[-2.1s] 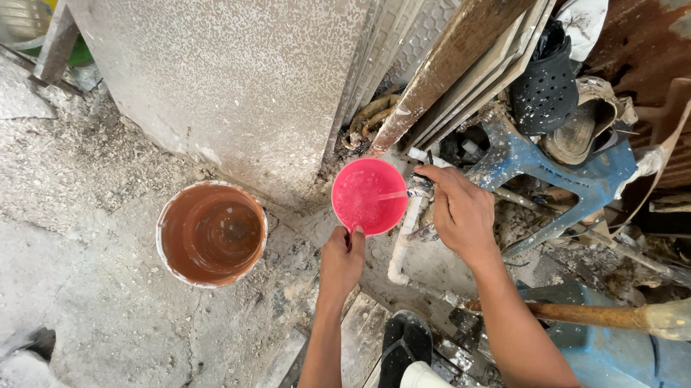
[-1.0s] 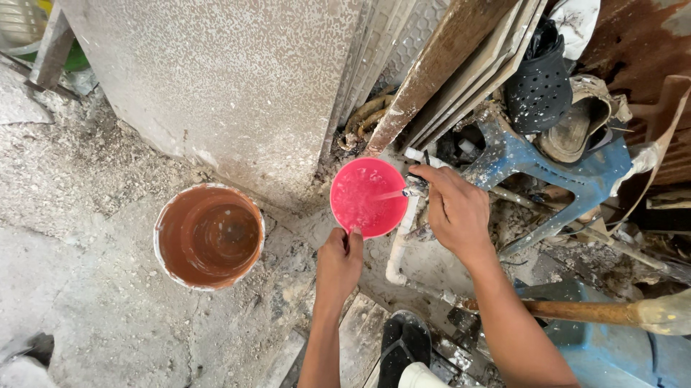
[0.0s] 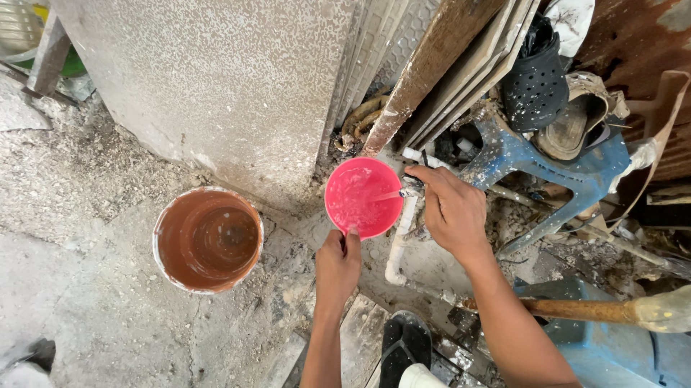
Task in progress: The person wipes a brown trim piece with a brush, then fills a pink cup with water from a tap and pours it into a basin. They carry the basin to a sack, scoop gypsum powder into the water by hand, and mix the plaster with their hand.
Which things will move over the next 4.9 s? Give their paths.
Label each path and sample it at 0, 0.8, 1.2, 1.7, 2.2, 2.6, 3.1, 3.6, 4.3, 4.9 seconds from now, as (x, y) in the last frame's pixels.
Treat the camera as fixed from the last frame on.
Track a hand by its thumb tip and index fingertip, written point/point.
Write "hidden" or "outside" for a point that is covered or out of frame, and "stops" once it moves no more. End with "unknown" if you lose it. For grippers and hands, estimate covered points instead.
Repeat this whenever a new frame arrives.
black tap handle: (413, 179) (414, 179) (415, 179) (414, 179) (414, 180) (414, 180) (414, 180) (414, 180) (414, 182) (421, 206)
right hand: (431, 183)/(412, 169) (432, 184)/(412, 168) (433, 183)/(412, 168) (433, 183)/(413, 169) (433, 184)/(413, 170) (433, 182)/(413, 169) (433, 183)/(414, 169) (433, 184)/(415, 169) (436, 185)/(415, 173) (447, 202)/(426, 209)

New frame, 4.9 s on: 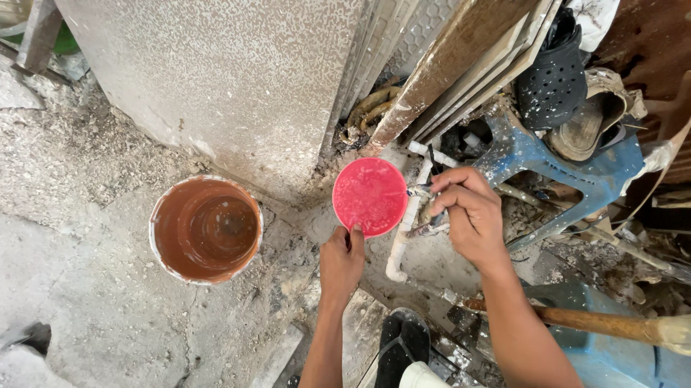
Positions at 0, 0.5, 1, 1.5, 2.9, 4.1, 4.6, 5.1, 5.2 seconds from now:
pink plastic cup: (369, 197) (348, 200) (243, 228) (178, 273) (182, 241) (374, 194) (369, 189) stops
black tap handle: (430, 205) (448, 200) (448, 200) (448, 200) (448, 200) (425, 177) stops
left hand: (356, 227)/(359, 245) (332, 231)/(332, 253) (247, 269)/(253, 283) (201, 306)/(202, 314) (218, 272)/(207, 268) (366, 232)/(360, 236) (358, 229)/(356, 234) stops
right hand: (456, 202)/(434, 208) (468, 209)/(458, 226) (326, 216)/(319, 219) (278, 244)/(277, 236) (454, 241)/(449, 227) (428, 176)/(424, 163) (444, 179)/(427, 164) stops

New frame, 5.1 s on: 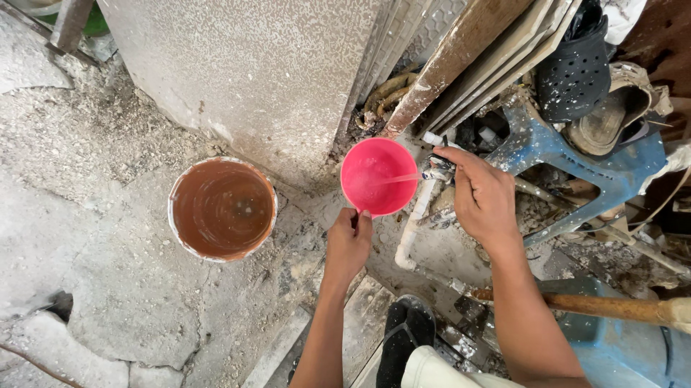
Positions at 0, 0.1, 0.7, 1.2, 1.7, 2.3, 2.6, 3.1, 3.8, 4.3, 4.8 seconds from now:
pink plastic cup: (379, 176) (379, 176) (372, 176) (372, 176) (368, 177) (365, 177) (364, 178) (363, 176) (355, 176) (319, 175) (185, 210)
black tap handle: (442, 162) (442, 162) (442, 162) (443, 162) (442, 161) (443, 161) (443, 162) (442, 163) (448, 176) (460, 182) (460, 182)
left hand: (365, 212)/(364, 221) (365, 212)/(364, 222) (362, 212)/(362, 222) (361, 212)/(361, 223) (359, 212)/(360, 222) (358, 212)/(360, 224) (359, 213)/(360, 225) (358, 213)/(359, 224) (358, 213)/(361, 224) (353, 214)/(352, 226) (256, 239)/(259, 244)
right hand: (461, 167)/(443, 149) (462, 166)/(442, 149) (463, 167)/(443, 148) (462, 166)/(443, 148) (464, 166)/(443, 148) (465, 166)/(444, 148) (465, 167)/(444, 149) (467, 168)/(442, 152) (472, 175)/(447, 179) (479, 179)/(463, 186) (320, 212)/(311, 205)

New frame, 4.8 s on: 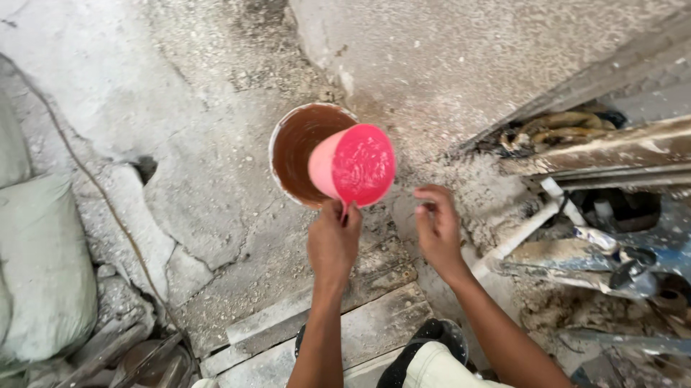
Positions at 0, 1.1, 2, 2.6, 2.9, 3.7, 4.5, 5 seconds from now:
pink plastic cup: (354, 165) (314, 155) outside hidden hidden hidden hidden hidden
orange-brown basin: (306, 151) (306, 151) (306, 151) (320, 153) (309, 152) hidden hidden hidden
left hand: (353, 206)/(349, 211) (314, 195)/(309, 187) outside (281, 142)/(262, 145) (272, 143)/(266, 148) outside unknown
right hand: (421, 210)/(417, 200) (474, 205)/(464, 198) (539, 335)/(512, 304) (368, 151)/(382, 137) (339, 127)/(354, 137) unknown

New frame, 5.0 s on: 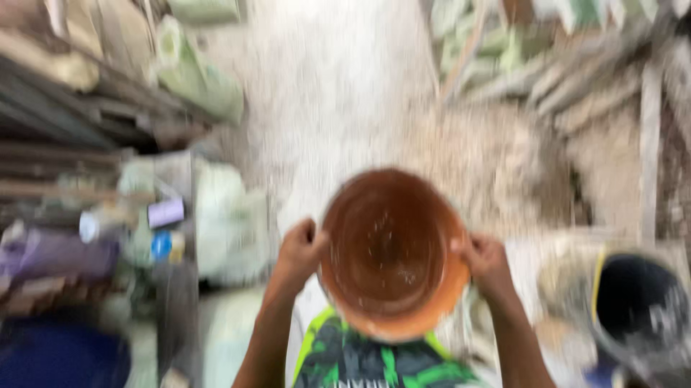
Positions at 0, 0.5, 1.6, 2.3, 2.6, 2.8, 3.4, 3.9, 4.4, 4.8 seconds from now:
orange-brown basin: (393, 255) (386, 21) outside outside outside outside outside outside outside outside
left hand: (324, 232)/(313, 243) (331, 38)/(323, 46) outside outside outside outside outside outside outside outside
right hand: (457, 239)/(449, 239) (439, 45)/(433, 49) outside outside outside outside outside outside outside outside

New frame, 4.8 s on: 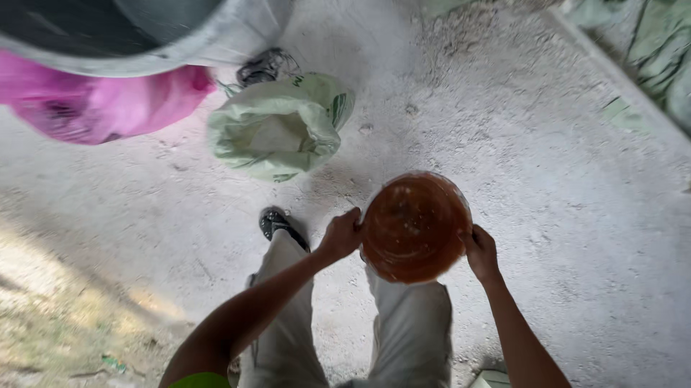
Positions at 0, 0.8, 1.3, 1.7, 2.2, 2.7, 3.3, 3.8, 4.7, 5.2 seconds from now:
orange-brown basin: (416, 227) (389, 152) (400, 140) (395, 142) (386, 147) stops
open green gypsum sack: (279, 128) (279, 128) (279, 128) (279, 128) (287, 126) (299, 127) (302, 122) (296, 121) (304, 124) (308, 129)
left hand: (369, 220)/(356, 222) (354, 155)/(351, 162) (368, 144)/(365, 154) (349, 189)/(351, 163) (266, 117)/(222, 100) (256, 115)/(261, 106) (259, 119)/(255, 112) (211, 96)/(229, 98) (261, 160)/(279, 139) (277, 126)/(262, 100)
right hand: (457, 228)/(459, 238) (424, 141)/(422, 146) (436, 127)/(436, 129) (415, 112)/(428, 98) (326, 101)/(337, 85) (358, 69)/(369, 49) (356, 80)/(355, 57) (364, 57)/(352, 50) (330, 16)/(339, 17) (329, 151)/(335, 142)

